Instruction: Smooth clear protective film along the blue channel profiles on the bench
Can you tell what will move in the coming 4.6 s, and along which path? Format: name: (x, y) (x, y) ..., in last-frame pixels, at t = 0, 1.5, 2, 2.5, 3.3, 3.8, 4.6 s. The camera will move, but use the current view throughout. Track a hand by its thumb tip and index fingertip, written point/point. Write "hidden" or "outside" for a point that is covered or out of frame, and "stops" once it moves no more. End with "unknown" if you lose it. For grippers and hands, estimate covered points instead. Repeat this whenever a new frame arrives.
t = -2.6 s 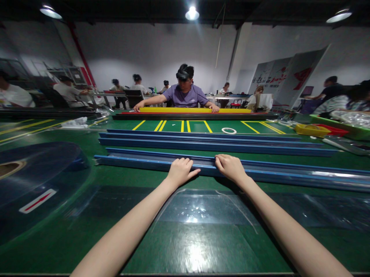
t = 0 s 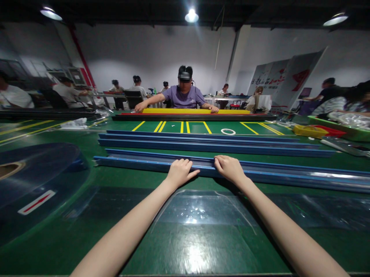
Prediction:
blue channel profile: (221, 168) (221, 169) (220, 168) (219, 169) (213, 167) (213, 167) (208, 169)
left hand: (199, 171)/(190, 169) (199, 171)/(190, 168) (199, 171)/(191, 168) (197, 171)/(191, 168) (162, 168)/(157, 165) (161, 167)/(156, 165) (160, 171)/(154, 169)
right hand: (216, 160)/(215, 162) (215, 160)/(215, 162) (216, 160)/(215, 162) (215, 160)/(215, 162) (180, 167)/(182, 156) (182, 171)/(182, 157) (190, 174)/(188, 159)

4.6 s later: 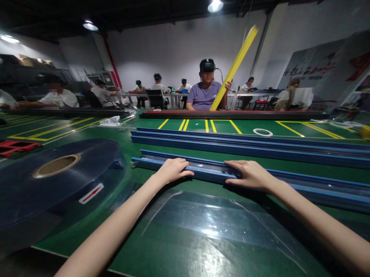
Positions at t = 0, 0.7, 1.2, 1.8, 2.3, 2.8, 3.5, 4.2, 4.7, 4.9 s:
blue channel profile: (251, 178) (240, 177) (240, 176) (234, 173) (229, 174) (231, 177) (246, 174) (251, 176) (239, 165) (236, 163)
left hand: (193, 174)/(185, 170) (181, 172)/(174, 168) (157, 153)/(159, 156) (144, 152)/(148, 150) (137, 152)/(142, 149) (136, 152)/(141, 149) (171, 156)/(174, 155) (228, 182)/(221, 161) (199, 165)/(197, 151) (198, 160)/(195, 150)
right hand: (228, 181)/(223, 163) (210, 180)/(207, 174) (199, 178)/(201, 177) (181, 174)/(182, 173) (161, 171)/(165, 170) (145, 172)/(151, 168) (215, 176)/(209, 165) (236, 182)/(236, 163) (250, 173)/(250, 157) (245, 171)/(247, 158)

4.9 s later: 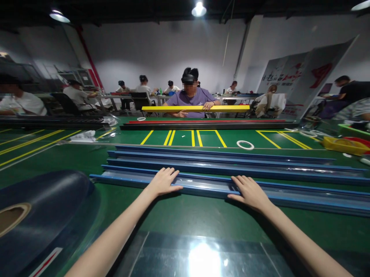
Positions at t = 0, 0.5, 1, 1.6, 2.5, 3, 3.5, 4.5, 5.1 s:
blue channel profile: (220, 188) (218, 186) (216, 186) (225, 185) (226, 176) (226, 171) (228, 167) stops
left hand: (182, 187)/(179, 173) (196, 177)/(195, 176) (183, 175)/(183, 174) (218, 180)/(215, 176) (185, 170)/(184, 165) (185, 166)/(184, 162) (185, 164)/(184, 159) (206, 151)/(206, 147) (209, 148)/(200, 148)
right hand: (229, 195)/(231, 179) (195, 191)/(202, 177) (228, 183)/(226, 178) (267, 187)/(260, 181) (276, 180)/(269, 172) (271, 174)/(265, 167) (266, 168)/(262, 165) (224, 150)/(224, 151) (221, 147)/(227, 151)

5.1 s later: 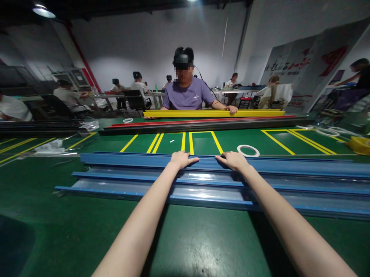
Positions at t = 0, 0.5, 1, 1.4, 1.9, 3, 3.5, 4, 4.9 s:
blue channel profile: (210, 163) (219, 158) (227, 189) (232, 218) (229, 231) (181, 228) (161, 234) (123, 239) (68, 254)
left hand: (199, 160)/(190, 157) (199, 160)/(189, 150) (220, 190)/(199, 171) (240, 229)/(212, 197) (227, 238)/(205, 204) (141, 224)/(139, 198) (168, 227)/(174, 213) (187, 225)/(189, 216) (182, 232)/(183, 220)
right hand: (215, 157)/(224, 161) (222, 153)/(228, 153) (254, 179)/(256, 173) (275, 210)/(271, 197) (262, 221)/(261, 209) (285, 227)/(280, 215) (265, 226)/(262, 221) (226, 235)/(225, 226) (246, 238)/(249, 242)

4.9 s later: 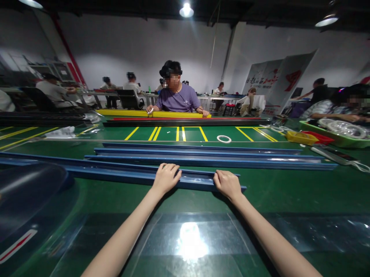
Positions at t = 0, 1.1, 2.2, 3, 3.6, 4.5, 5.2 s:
blue channel profile: (121, 172) (120, 179) (120, 178) (121, 180) stops
clear protective film strip: (211, 237) (211, 237) (213, 229) (213, 225) (213, 184) (209, 180) (209, 182)
left hand: (180, 171)/(181, 169) (187, 178)/(186, 170) (187, 178)/(186, 170) (192, 177)/(192, 178) (188, 183)/(184, 181) (154, 164)/(153, 166) (198, 184)/(199, 175)
right hand: (216, 174)/(218, 179) (215, 177)/(214, 177) (206, 227)/(198, 217) (205, 223)/(207, 218) (225, 177)/(220, 173) (210, 185)/(212, 182) (201, 194)/(200, 183)

